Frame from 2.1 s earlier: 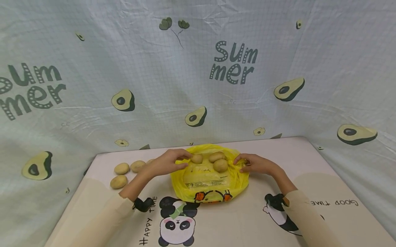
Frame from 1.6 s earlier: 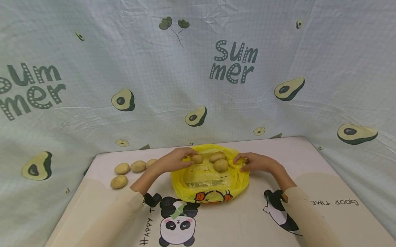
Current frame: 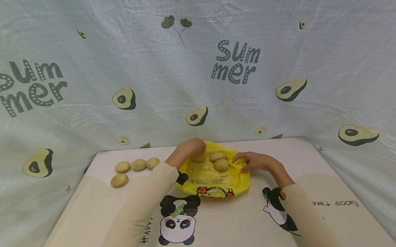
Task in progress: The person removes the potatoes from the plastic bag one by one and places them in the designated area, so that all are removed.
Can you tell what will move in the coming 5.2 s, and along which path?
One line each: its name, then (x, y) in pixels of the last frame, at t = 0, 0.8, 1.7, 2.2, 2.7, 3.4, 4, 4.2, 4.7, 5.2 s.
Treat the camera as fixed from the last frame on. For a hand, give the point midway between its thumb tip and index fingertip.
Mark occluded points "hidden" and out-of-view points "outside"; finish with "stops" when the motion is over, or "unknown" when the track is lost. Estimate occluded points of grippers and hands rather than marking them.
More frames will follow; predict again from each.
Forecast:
yellow potato: (199, 158) (199, 159) (203, 160) (202, 160) (202, 161) (202, 162) (200, 165) (199, 165) (197, 167) (194, 168)
left hand: (198, 155) (199, 161) (204, 163) (204, 163) (204, 164) (205, 166) (203, 168) (203, 168) (201, 169) (198, 171)

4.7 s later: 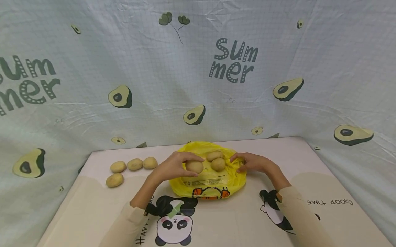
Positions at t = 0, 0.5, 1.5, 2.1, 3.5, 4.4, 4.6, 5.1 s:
yellow potato: (194, 167) (192, 167) (178, 168) (170, 171) (141, 174) (136, 174) (134, 175) (132, 175)
left hand: (198, 169) (196, 171) (183, 169) (175, 172) (145, 175) (140, 175) (138, 176) (136, 176)

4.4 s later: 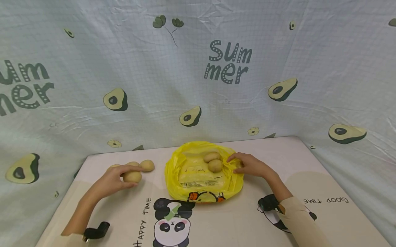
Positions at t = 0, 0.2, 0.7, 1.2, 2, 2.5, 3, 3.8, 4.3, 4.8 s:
left hand: (137, 177) (135, 179) (133, 178) (133, 178) (132, 181) (130, 177) (131, 177) (131, 178) (132, 175) (138, 168)

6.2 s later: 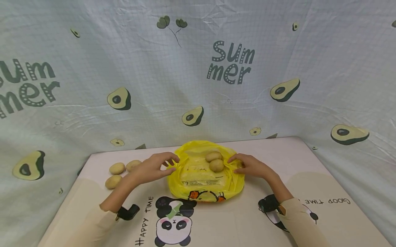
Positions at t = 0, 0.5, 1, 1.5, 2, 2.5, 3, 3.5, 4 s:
left hand: (175, 166) (185, 169) (193, 168) (196, 165) (202, 165) (209, 163) (218, 165) (218, 168) (220, 170)

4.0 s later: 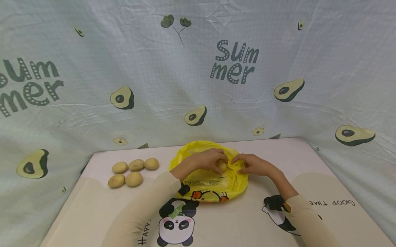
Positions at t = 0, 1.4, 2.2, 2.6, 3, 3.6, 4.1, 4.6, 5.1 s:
yellow potato: (220, 166) (218, 174) (217, 173) (215, 172) (210, 171) (205, 171) (201, 172) (194, 171) (186, 174)
left hand: (222, 170) (223, 178) (222, 177) (220, 176) (216, 175) (210, 175) (206, 175) (200, 174) (193, 176)

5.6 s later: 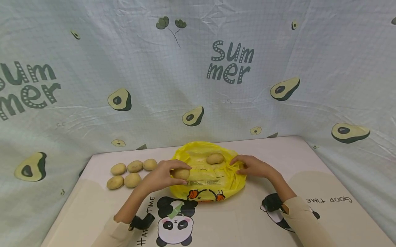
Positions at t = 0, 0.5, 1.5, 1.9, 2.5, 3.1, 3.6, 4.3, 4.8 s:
yellow potato: (181, 174) (177, 174) (169, 175) (167, 173) (161, 171) (156, 171) (152, 174) (149, 176) (150, 177)
left hand: (187, 177) (183, 176) (175, 176) (172, 175) (167, 173) (162, 172) (156, 176) (152, 179) (153, 179)

